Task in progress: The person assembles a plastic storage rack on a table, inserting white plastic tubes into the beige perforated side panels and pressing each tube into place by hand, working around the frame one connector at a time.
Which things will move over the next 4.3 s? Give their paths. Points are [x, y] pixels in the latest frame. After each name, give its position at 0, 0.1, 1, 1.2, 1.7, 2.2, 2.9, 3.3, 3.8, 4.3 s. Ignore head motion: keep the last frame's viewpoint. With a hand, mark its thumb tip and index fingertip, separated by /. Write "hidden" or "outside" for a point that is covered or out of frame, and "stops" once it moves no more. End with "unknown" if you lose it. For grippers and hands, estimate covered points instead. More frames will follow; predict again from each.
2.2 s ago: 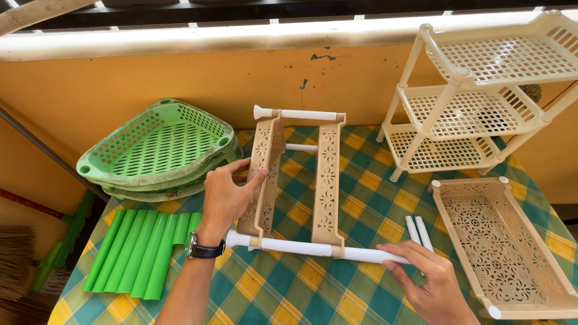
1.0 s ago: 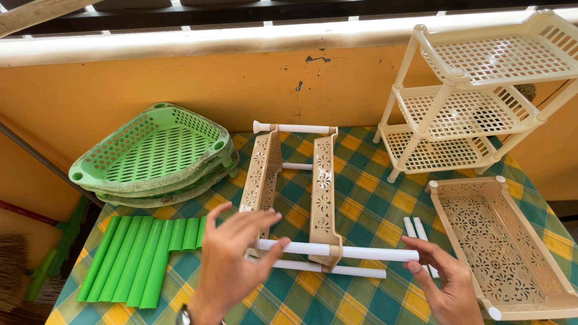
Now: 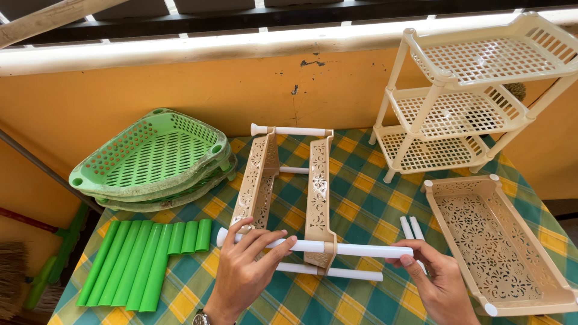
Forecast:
beige two-tier rack with white legs: [287, 199] [287, 200] [278, 221] [277, 219] [283, 217] [282, 211] [280, 221] stops
white plastic tube: [375, 251] [377, 249] [381, 177] [377, 170] [377, 165] [381, 163] [385, 171] [382, 174] stops
white plastic tube: [355, 274] [357, 279] [373, 294] [371, 287] [375, 273] [358, 268] hidden hidden hidden hidden
left hand: [286, 251]/[295, 237] [286, 250]/[295, 235] [279, 180]/[285, 163] [299, 183]/[307, 154] [326, 175]/[322, 162] [326, 172]/[320, 160] [330, 177]/[318, 169] [330, 178]/[319, 171] stops
right hand: [404, 256]/[395, 247] [407, 254]/[398, 246] [415, 177]/[406, 182] [412, 170]/[403, 177] [417, 160]/[407, 174] [412, 155]/[399, 175] [414, 164]/[404, 184] [409, 170]/[404, 188] [408, 177]/[406, 181] [415, 173]/[406, 180]

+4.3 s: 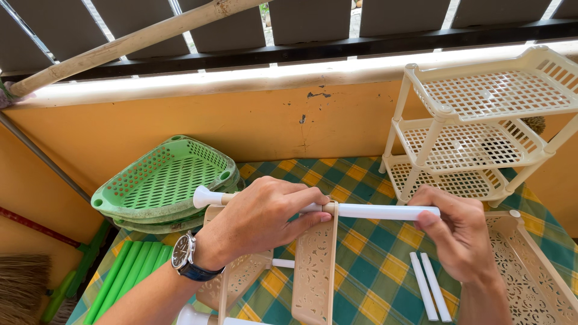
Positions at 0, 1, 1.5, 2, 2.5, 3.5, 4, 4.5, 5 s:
white plastic tube: [388, 212] [388, 216] [388, 216] [388, 217] [387, 215] [388, 222] [389, 222] [396, 220] [386, 225]
right hand: [418, 211]/[411, 217] [411, 220]/[415, 216] [419, 219]/[417, 218] [417, 218]/[419, 216] [411, 221]/[417, 210] [407, 229]/[407, 213] [406, 231]/[411, 211] [417, 231]/[421, 217] [402, 238]/[396, 215]

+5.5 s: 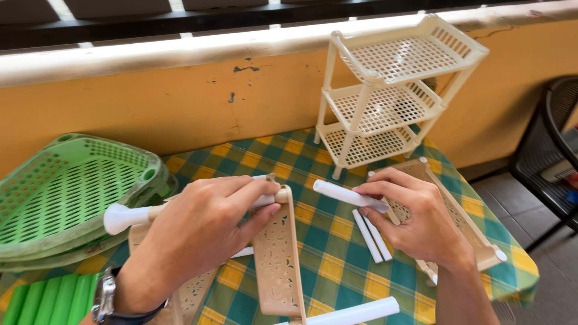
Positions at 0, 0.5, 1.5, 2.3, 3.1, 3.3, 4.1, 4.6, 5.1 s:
beige two-tier rack with white legs: [226, 257] [227, 251] [230, 248] [231, 248] [232, 249] [232, 249] [221, 263] [220, 251] [233, 246]
white plastic tube: [350, 196] [366, 225] [359, 234] [362, 232] [365, 231] [365, 231] [359, 242] stops
white plastic tube: [352, 314] [353, 312] [356, 311] [356, 311] [356, 312] [356, 311] [347, 313] [346, 283] [349, 283]
left hand: [276, 211]/[267, 197] [275, 211]/[267, 193] [274, 214]/[271, 191] [269, 216]/[268, 193] [270, 217]/[269, 193] [270, 215]/[269, 193] [269, 202]/[264, 187] [267, 197]/[265, 166] [83, 285]/[86, 260]
right hand: [364, 211]/[359, 191] [371, 234]/[371, 217] [360, 248]/[361, 233] [364, 243]/[363, 234] [368, 242]/[370, 231] [368, 242]/[371, 230] [396, 277]/[376, 260] [369, 282]/[365, 263] [382, 284]/[370, 262]

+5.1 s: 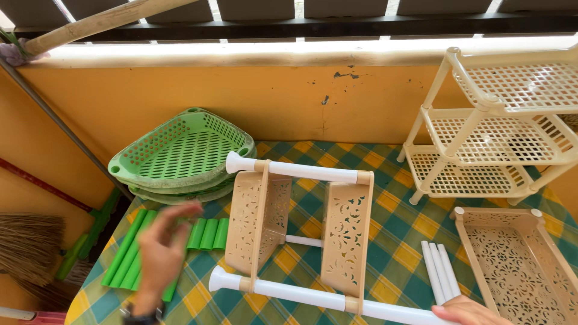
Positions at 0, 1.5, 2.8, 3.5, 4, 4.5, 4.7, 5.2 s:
beige two-tier rack with white legs: [298, 235] [313, 211] [302, 199] [304, 196] [303, 201] stops
white plastic tube: [406, 315] [437, 289] [415, 244] [415, 241] [420, 249] stops
left hand: [189, 221]/[197, 202] [269, 267]/[262, 251] [275, 276]/[260, 260] [344, 248]/[349, 230] [350, 251]/[356, 233] [352, 253]/[351, 238] stops
right hand: outside/[438, 303] [461, 295]/[469, 274] [440, 257]/[441, 234] [445, 237]/[423, 231] [437, 255]/[429, 264] [430, 266]/[428, 251] [431, 265]/[433, 244] [435, 256]/[425, 247]

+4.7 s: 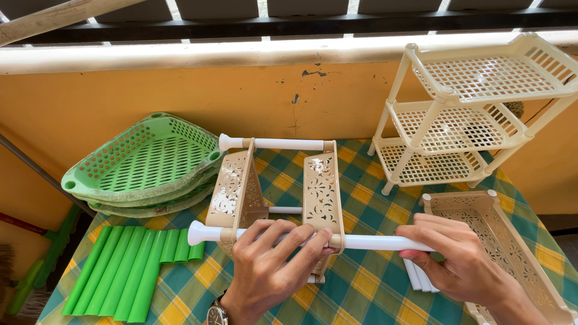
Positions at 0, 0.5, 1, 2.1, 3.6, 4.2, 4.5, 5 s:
white plastic tube: [390, 243] [389, 241] [391, 242] [389, 242] [390, 251] [411, 239] [402, 245] [398, 249]
right hand: [401, 252]/[401, 232] [404, 242]/[395, 235] [400, 250]/[398, 230] [401, 252]/[396, 233] [405, 261]/[406, 242] [410, 253]/[418, 242] [401, 258]/[409, 250] [400, 262]/[405, 255]

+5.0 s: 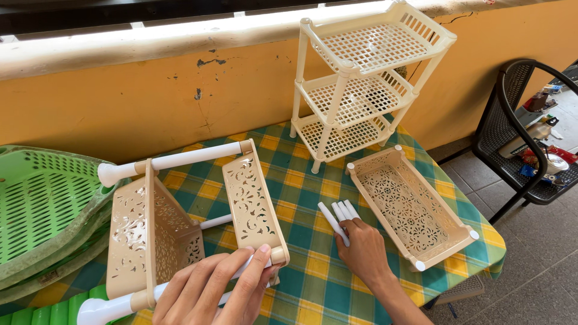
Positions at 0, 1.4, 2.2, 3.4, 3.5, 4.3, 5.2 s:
beige two-tier rack with white legs: [194, 227] [195, 229] [198, 231] [207, 221] [208, 221] [224, 221] [213, 253]
left hand: [263, 271]/[261, 247] [257, 273]/[260, 247] [259, 260]/[261, 241] [198, 306]/[149, 288] [194, 304]/[151, 288] [184, 320]/[128, 300] [246, 268]/[233, 237]
right hand: [338, 235]/[341, 227] [347, 232]/[343, 222] [339, 238]/[340, 224] [277, 285]/[272, 265] [277, 285]/[271, 268] [292, 278]/[285, 256] [312, 205]/[304, 172]

